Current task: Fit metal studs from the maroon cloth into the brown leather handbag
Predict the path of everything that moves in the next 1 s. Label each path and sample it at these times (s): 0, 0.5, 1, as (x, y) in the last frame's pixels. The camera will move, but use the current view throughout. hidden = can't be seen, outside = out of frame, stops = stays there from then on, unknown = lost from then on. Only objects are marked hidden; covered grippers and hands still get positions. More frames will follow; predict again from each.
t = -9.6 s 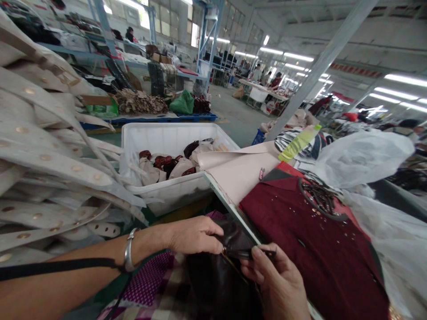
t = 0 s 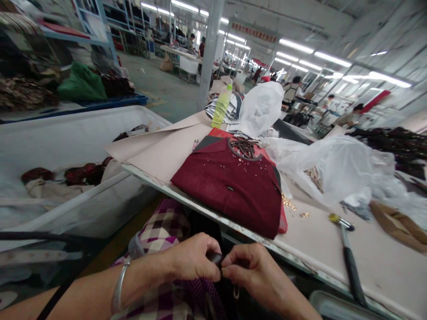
brown leather handbag: (223, 280) (233, 294) (242, 308)

